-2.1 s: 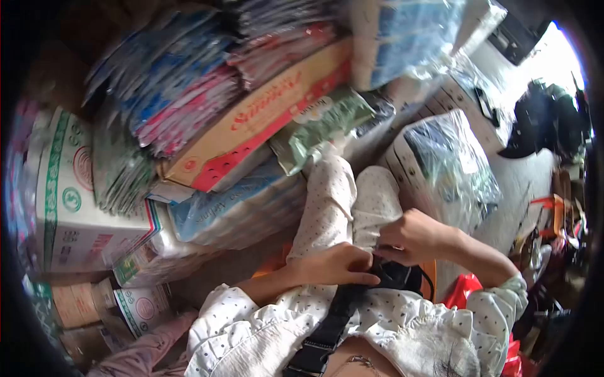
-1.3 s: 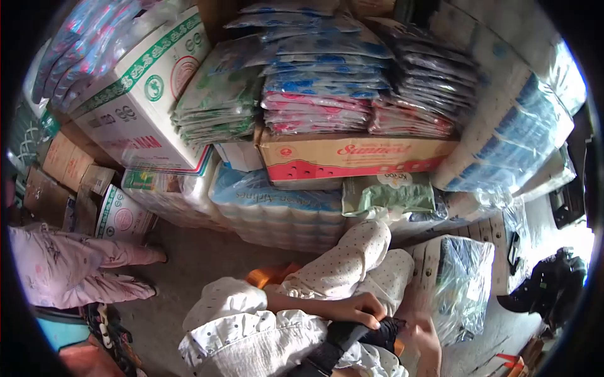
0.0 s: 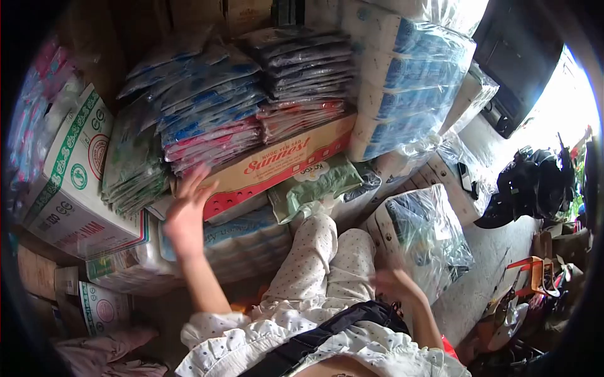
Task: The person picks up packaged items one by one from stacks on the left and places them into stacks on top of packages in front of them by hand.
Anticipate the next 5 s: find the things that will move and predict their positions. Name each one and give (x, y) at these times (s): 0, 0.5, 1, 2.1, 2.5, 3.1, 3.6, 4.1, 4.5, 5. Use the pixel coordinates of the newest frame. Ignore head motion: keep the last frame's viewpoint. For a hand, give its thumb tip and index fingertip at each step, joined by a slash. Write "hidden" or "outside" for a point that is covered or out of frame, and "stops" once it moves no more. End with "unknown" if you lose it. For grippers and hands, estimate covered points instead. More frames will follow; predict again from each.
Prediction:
purple-dotted plastic packet: (294, 36) (294, 36) (294, 36) (308, 41) (382, 146) (425, 230) (419, 222) (416, 221) (412, 238) (412, 238)
purple-dotted plastic packet: hidden hidden hidden hidden hidden (304, 52) (304, 52) (303, 47) (350, 104) (387, 243)
left hand: (164, 217)/(191, 192) (377, 112)/(373, 107) (402, 259)/(434, 236) (292, 57)/(290, 54) (354, 218)/(375, 208) (395, 237)/(409, 232) (357, 167)/(366, 156) (298, 53)/(292, 45) (323, 144)/(342, 128) (348, 259)/(364, 254)
right hand: (371, 285)/(372, 278) (254, 233)/(231, 228) (306, 186)/(300, 181) (385, 257)/(377, 257) (446, 239)/(412, 220) (434, 249)/(430, 248) (425, 243)/(417, 255) (425, 245)/(414, 261) (424, 239)/(403, 236) (401, 251)/(394, 250)

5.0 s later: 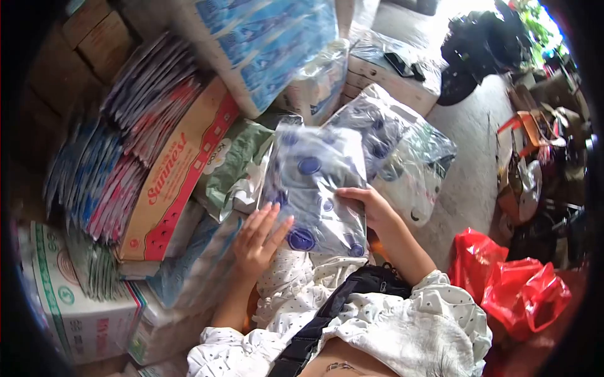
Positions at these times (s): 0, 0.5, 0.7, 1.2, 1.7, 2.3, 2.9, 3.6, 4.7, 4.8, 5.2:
purple-dotted plastic packet: (316, 188) (368, 123) (375, 116) (373, 114) (366, 126) (364, 134) hidden hidden hidden hidden hidden
purple-dotted plastic packet: (134, 71) (134, 71) (134, 71) (137, 63) (102, 56) (92, 91) (376, 139) (364, 138) (375, 133) (375, 133) hidden
purple-dotted plastic packet: hidden hidden hidden hidden hidden hidden (141, 75) (141, 75) (230, 147) (272, 165) (354, 145)
left hand: (273, 232)/(289, 218) (308, 178)/(315, 153) (250, 168)/(253, 149) (120, 66)/(114, 62) (84, 80)/(88, 88) (106, 185)/(126, 188) (338, 176)/(349, 157) (197, 160)/(191, 138) (237, 218)/(237, 205) (261, 227)/(263, 216) (317, 177)/(333, 164)
right hand: (341, 187)/(335, 188) (383, 155)/(382, 160) (390, 150)/(388, 161) (403, 136)/(399, 149) (400, 141)/(399, 145) (400, 140)/(400, 144) (393, 148)/(387, 145) (393, 146)/(414, 147) (331, 146)/(288, 154) (344, 139)/(300, 150) (385, 134)/(387, 136)

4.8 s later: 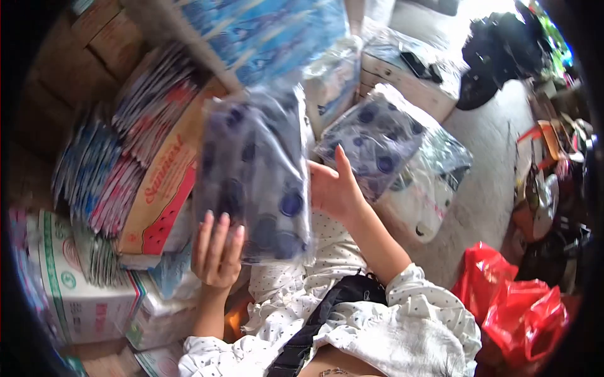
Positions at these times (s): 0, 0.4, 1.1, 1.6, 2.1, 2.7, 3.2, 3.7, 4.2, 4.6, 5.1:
purple-dotted plastic packet: (255, 174) (350, 154) (374, 144) (363, 142) (363, 142) hidden hidden hidden hidden hidden hidden
purple-dotted plastic packet: hidden (144, 77) (144, 77) (139, 78) (155, 109) (332, 162) (381, 143) (369, 141) stops
purple-dotted plastic packet: hidden hidden hidden hidden hidden (141, 81) (141, 81) (141, 81) (141, 80) (166, 116) (327, 167)
left hand: (239, 238)/(239, 228) (309, 186)/(326, 173) (324, 175)/(324, 155) (133, 87)/(126, 76) (162, 157)/(160, 134) (281, 228)/(302, 215) (340, 178)/(356, 163) (282, 162)/(291, 143) (148, 99)/(140, 88) (171, 171)/(174, 142) (292, 231)/(304, 224)
right hand: (337, 148)/(288, 158) (388, 142)/(392, 144) (422, 146)/(434, 147) (428, 136)/(424, 135) (365, 139)/(352, 140) (384, 143)/(371, 142) (424, 145)/(428, 141) (438, 149)/(444, 143) (438, 142)/(436, 134) (371, 138)/(353, 135) (383, 144)/(368, 144)

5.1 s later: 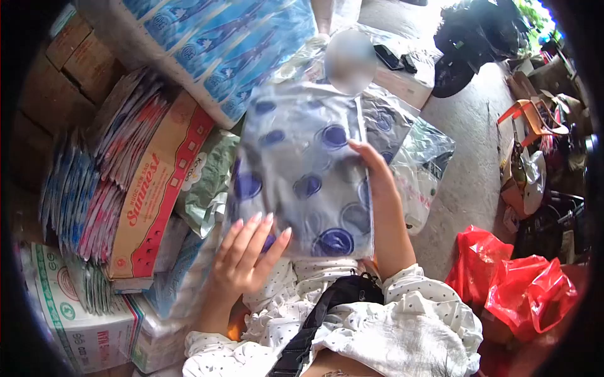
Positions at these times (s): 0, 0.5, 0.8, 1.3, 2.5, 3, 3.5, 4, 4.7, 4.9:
purple-dotted plastic packet: (302, 172) (358, 141) (350, 138) (350, 138) (350, 138) hidden hidden hidden hidden hidden
purple-dotted plastic packet: (113, 104) (113, 104) (113, 104) (113, 106) (334, 129) (362, 139) (351, 140) (351, 140) (351, 140) hidden
purple-dotted plastic packet: hidden hidden hidden hidden (119, 106) (119, 106) (119, 106) (130, 111) (286, 156) (334, 113)
left hand: (274, 241)/(285, 233) (319, 175)/(338, 160) (264, 158)/(268, 135) (127, 121)/(116, 113) (291, 208)/(306, 187) (319, 181)/(331, 164) (228, 140)/(200, 111) (131, 159)/(126, 138) (273, 232)/(283, 229) (282, 193)/(293, 172)
right hand: (359, 142)/(343, 143) (398, 137)/(400, 139) (414, 135)/(421, 130) (395, 130)/(391, 124) (385, 141)/(377, 134) (392, 153)/(399, 167) (405, 139)/(406, 155) (362, 138)/(360, 155) (354, 154)/(339, 124) (394, 149)/(389, 116)

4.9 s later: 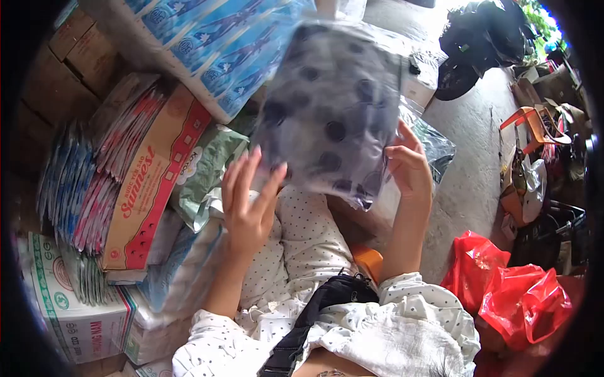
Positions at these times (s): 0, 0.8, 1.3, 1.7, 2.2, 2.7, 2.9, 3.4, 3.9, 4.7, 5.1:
purple-dotted plastic packet: (330, 111) (359, 139) (347, 140) (341, 142) (319, 145) (300, 150) (300, 150) hidden hidden hidden hidden
purple-dotted plastic packet: (118, 104) (118, 104) (118, 104) (118, 104) (123, 102) (155, 136) (220, 187) (356, 113) (356, 135) stops
blue-dotted plastic packet: hidden hidden (48, 176) (48, 176) (48, 176) (48, 176) (48, 176) (48, 176) (48, 176) (51, 174) (51, 196)
left hand: (272, 191)/(284, 170) (212, 203)/(205, 188) (58, 215)/(42, 205) (55, 168)/(46, 161) (95, 139)/(85, 126) (142, 206)/(136, 188) (194, 268)/(198, 256) (256, 245)/(248, 223) (239, 252)/(235, 236) (45, 172)/(42, 163) (56, 194)/(52, 188)
right hand: (390, 150)/(387, 116) (404, 136)/(397, 144) (404, 146)/(413, 157) (345, 147)/(357, 161) (311, 163)/(322, 172) (263, 170)/(245, 179) (257, 176)/(247, 178) (388, 150)/(391, 133) (390, 162)/(415, 150) (305, 182)/(291, 170) (246, 211)/(241, 189)

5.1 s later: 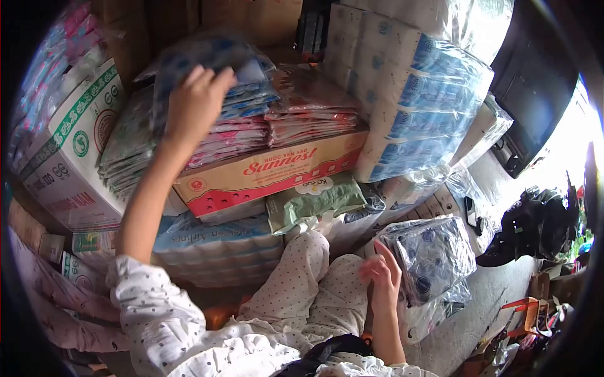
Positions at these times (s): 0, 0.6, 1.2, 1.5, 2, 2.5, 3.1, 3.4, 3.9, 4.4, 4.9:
purple-dotted plastic packet: (429, 254) (429, 254) (429, 254) (429, 254) (429, 254) (429, 254) (422, 261) (419, 269) (414, 268) (415, 264) (417, 262)
blue-dotted plastic packet: (208, 75) (401, 240) (435, 322) (435, 309) (441, 313) stops
left hand: (228, 86)/(228, 75) (289, 257)/(298, 233) (192, 70)/(202, 57) (194, 65)/(194, 48) (208, 80)/(207, 61) (384, 216)/(385, 214) (392, 222)/(388, 228) (380, 228)/(375, 237) (379, 234)/(363, 239) (383, 226)/(364, 229) (366, 235)/(368, 247)
right hand: (381, 262)/(375, 244) (425, 281)/(418, 271) (440, 337)/(436, 336) (438, 318)/(445, 320) (392, 309)/(393, 313) (401, 315)/(398, 315) (412, 344)/(410, 339) (423, 346)/(421, 340) (420, 342)/(416, 336) (416, 341)/(413, 338) (420, 298)/(411, 297)

